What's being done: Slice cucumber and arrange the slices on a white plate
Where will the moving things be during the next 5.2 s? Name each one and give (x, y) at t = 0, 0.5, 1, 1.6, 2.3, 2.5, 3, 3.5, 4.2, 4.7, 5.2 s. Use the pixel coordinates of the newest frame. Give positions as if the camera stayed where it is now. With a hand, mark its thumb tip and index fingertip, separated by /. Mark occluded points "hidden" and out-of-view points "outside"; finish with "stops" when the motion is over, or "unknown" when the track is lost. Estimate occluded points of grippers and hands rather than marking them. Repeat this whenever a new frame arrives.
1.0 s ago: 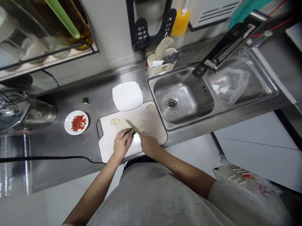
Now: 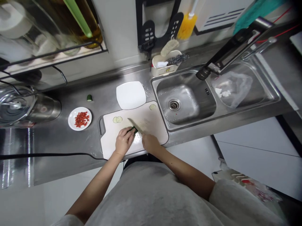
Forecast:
kitchen knife with black handle: (139, 130) (146, 127) (155, 131) (154, 131) (155, 127) (151, 128) (142, 134) (141, 133) stops
long dark green cucumber: (131, 132) (128, 136) (122, 143) (122, 143) (122, 143) (125, 139) (129, 136) (130, 135) stops
thin cucumber slice: hidden (142, 124) (142, 128) (124, 119) (122, 120) stops
left hand: (133, 134)/(135, 130) (129, 133)/(128, 126) (141, 129)/(142, 126) (120, 121)/(122, 120) (123, 122)/(124, 121) (131, 132)/(133, 129) (132, 134)/(135, 130) stops
right hand: (144, 139)/(143, 138) (153, 133)/(152, 129) (156, 136)/(154, 128) (163, 136)/(160, 128) (160, 134)/(160, 132) (156, 136)/(156, 135) (149, 142)/(148, 139) (148, 145)/(146, 142) (148, 144)/(145, 143) stops

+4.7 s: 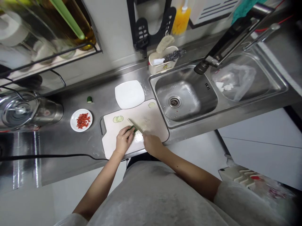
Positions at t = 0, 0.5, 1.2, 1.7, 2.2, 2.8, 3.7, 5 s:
kitchen knife with black handle: (139, 129) (140, 130) (141, 130) (147, 127) (151, 131) (153, 129) (151, 126) (141, 131)
long dark green cucumber: (130, 131) (129, 131) (129, 134) (119, 145) (100, 161) (100, 161) (109, 150) (127, 136)
thin cucumber slice: hidden hidden hidden (140, 122) (138, 127) (124, 120) (122, 118) (122, 118)
left hand: (132, 132)/(135, 129) (132, 132)/(135, 128) (132, 132)/(134, 128) (129, 129)/(128, 123) (138, 126)/(139, 125) (122, 119)/(123, 118) (129, 128)/(130, 126) (131, 131)/(134, 128)
right hand: (146, 140)/(144, 139) (147, 140)/(145, 139) (146, 139)/(146, 138) (153, 135)/(152, 127) (156, 138)/(152, 130) (165, 137)/(160, 129) (157, 134)/(157, 133) (148, 142)/(146, 140)

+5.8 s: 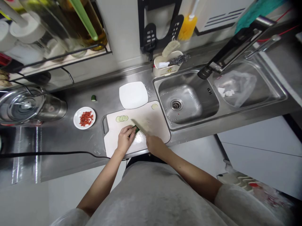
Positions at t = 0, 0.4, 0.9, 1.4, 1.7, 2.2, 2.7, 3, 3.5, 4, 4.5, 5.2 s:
kitchen knife with black handle: (143, 130) (142, 129) (142, 131) (146, 129) (151, 130) (155, 133) (156, 133) (157, 131) (156, 130) (148, 129) (144, 133) (143, 132)
long dark green cucumber: (132, 131) (131, 131) (131, 132) (130, 138) (126, 143) (114, 153) (114, 153) (114, 153) (114, 153) (124, 143) (131, 138) (131, 134)
thin cucumber slice: hidden hidden hidden hidden (144, 126) (142, 131) (129, 121) (126, 118) stops
left hand: (134, 131)/(137, 128) (134, 131)/(136, 128) (134, 131)/(136, 128) (134, 132)/(135, 127) (131, 129)/(131, 123) (142, 130)/(142, 128) (128, 120)/(128, 120) (125, 118)/(125, 117) (125, 117)/(125, 118) (132, 133)/(135, 129) stops
right hand: (149, 140)/(147, 139) (148, 140)/(147, 139) (148, 140)/(147, 139) (153, 138)/(152, 136) (159, 136)/(158, 130) (160, 138)/(158, 130) (167, 138)/(163, 130) (167, 138)/(164, 130) (165, 136)/(164, 130) (155, 137)/(155, 136) (150, 141)/(150, 139) (149, 142)/(149, 141)

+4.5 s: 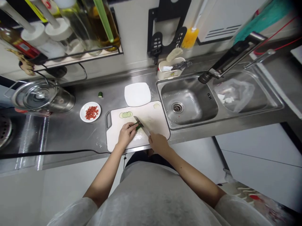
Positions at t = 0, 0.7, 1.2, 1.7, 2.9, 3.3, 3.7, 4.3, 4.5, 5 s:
kitchen knife with black handle: (145, 129) (144, 128) (144, 128) (145, 129) (153, 128) (155, 130) (155, 129) (156, 128) (157, 127) (149, 126)
thin cucumber slice: hidden hidden hidden hidden (142, 125) (143, 126) (142, 125) (132, 114) stops
left hand: (134, 129)/(138, 124) (134, 129)/(138, 125) (134, 128)/(138, 125) (134, 128)/(138, 124) (137, 123)/(137, 118) (143, 127)/(143, 124) (141, 124)/(141, 123) (130, 113)/(131, 113) (130, 112)/(130, 114) (135, 128)/(138, 125)
right hand: (151, 137)/(150, 136) (150, 138)/(150, 137) (149, 137)/(148, 136) (149, 137)/(149, 137) (161, 133)/(157, 126) (162, 134)/(158, 127) (163, 134)/(159, 127) (167, 132)/(163, 125) (166, 132)/(164, 126) (155, 134)/(155, 134)

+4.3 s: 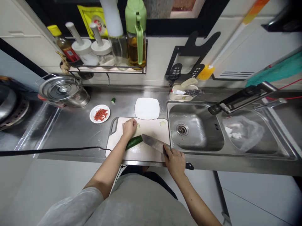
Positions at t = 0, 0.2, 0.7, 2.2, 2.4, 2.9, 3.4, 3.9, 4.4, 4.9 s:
kitchen knife with black handle: (158, 146) (159, 145) (151, 142) (147, 145) (147, 144) (146, 146) (146, 147) (147, 147) (150, 144) (155, 145)
long dark green cucumber: (134, 142) (134, 142) (135, 141) (139, 139) (138, 139) (138, 139) (138, 139) (138, 141) (134, 145) (125, 146)
left hand: (136, 124)/(136, 124) (136, 123)/(135, 124) (138, 141)/(141, 138) (139, 141)/(141, 139) unknown
right hand: (167, 153)/(165, 145) (167, 153)/(165, 146) (156, 152)/(156, 152) (152, 155)/(150, 154) (152, 156)/(150, 154) (152, 158)/(150, 156) (151, 157)/(149, 156) (150, 158)/(149, 156) (154, 155)/(154, 153) (157, 154)/(160, 146)

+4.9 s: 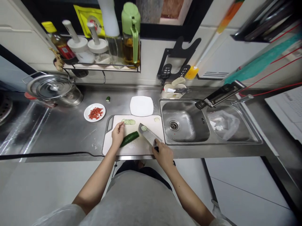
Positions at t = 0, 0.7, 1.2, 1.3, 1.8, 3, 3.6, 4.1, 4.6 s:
kitchen knife with black handle: (151, 138) (154, 141) (156, 138) (156, 138) (156, 137) (144, 139) stops
long dark green cucumber: (129, 138) (129, 138) (129, 138) (129, 138) (129, 138) (141, 133) (140, 131) stops
thin cucumber slice: (144, 128) (143, 130) (134, 123) stops
left hand: (124, 125)/(125, 122) (142, 129)/(143, 129) (133, 122)/(133, 121) (133, 121)/(133, 120) (132, 121)/(132, 122) (136, 136)/(138, 133) stops
right hand: (154, 147)/(156, 139) (159, 149)/(160, 142) (161, 148)/(163, 142) (161, 148)/(163, 142) (161, 148)/(162, 142) (149, 147)/(148, 147) (149, 148)/(148, 148) stops

